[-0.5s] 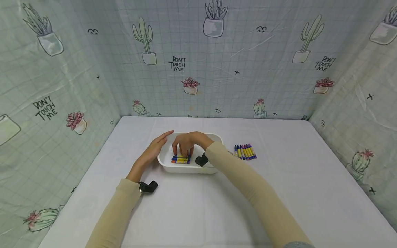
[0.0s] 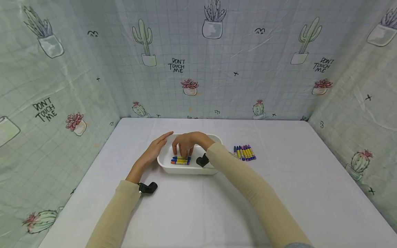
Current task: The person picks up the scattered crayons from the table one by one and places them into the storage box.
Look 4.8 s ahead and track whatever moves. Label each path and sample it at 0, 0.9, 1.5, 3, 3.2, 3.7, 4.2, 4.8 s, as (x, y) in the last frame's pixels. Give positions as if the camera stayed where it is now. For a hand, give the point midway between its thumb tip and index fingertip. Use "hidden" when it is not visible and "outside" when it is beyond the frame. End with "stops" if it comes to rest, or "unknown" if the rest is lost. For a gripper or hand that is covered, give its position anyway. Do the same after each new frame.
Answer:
right hand: (178, 156) (194, 142) (221, 138) (250, 149) stops

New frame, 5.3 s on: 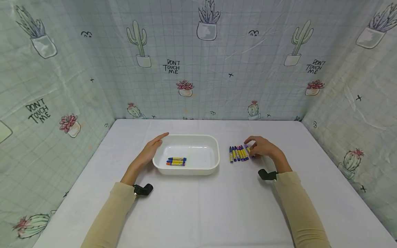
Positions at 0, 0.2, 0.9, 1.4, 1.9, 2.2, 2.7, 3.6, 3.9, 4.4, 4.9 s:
light purple crayon with yellow wrapper: (249, 151) (249, 151) (247, 148) (242, 144) (230, 136) (220, 135) (203, 139) (181, 152) (178, 154) (177, 157) (177, 157)
right hand: (246, 150) (246, 149) (243, 146) (239, 142) (226, 134) (215, 133) (197, 139) (177, 153) (175, 155) stops

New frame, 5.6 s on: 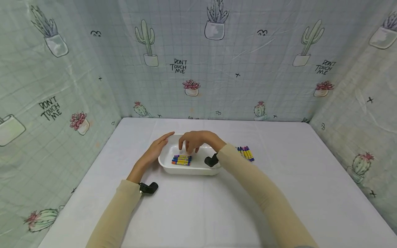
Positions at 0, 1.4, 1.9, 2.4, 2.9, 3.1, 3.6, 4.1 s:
right hand: (183, 152) (232, 140) (245, 145) (248, 151) stops

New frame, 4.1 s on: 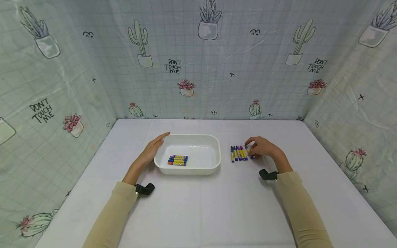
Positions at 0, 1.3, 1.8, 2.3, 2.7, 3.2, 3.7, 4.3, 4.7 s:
dark blue-grey crayon with yellow wrapper: (249, 152) (249, 150) (248, 148) (242, 144) (234, 140) (222, 138) (208, 140) (190, 145) (184, 150)
right hand: (246, 150) (246, 149) (243, 146) (238, 143) (231, 139) (216, 136) (203, 139) (186, 145) (180, 150)

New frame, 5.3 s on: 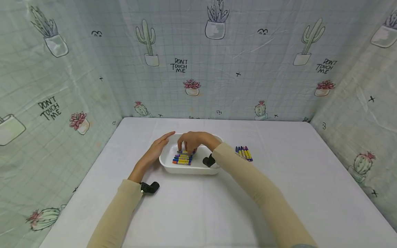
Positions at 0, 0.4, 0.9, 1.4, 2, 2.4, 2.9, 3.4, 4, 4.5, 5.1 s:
right hand: (182, 154) (182, 154) (181, 154) (182, 154) (184, 150) (198, 143) (223, 137) (244, 145) (248, 150) stops

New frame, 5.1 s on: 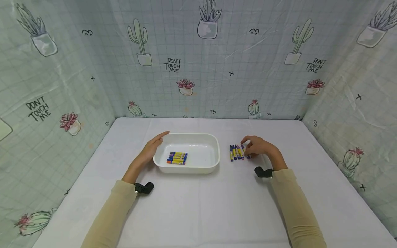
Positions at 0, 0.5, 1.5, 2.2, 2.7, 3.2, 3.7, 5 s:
dark purple crayon with yellow wrapper: (246, 152) (246, 151) (245, 149) (234, 141) (212, 136) (190, 141) (181, 149) (179, 151)
right hand: (242, 149) (243, 151) (241, 149) (231, 140) (208, 135) (185, 140) (177, 147) (176, 150)

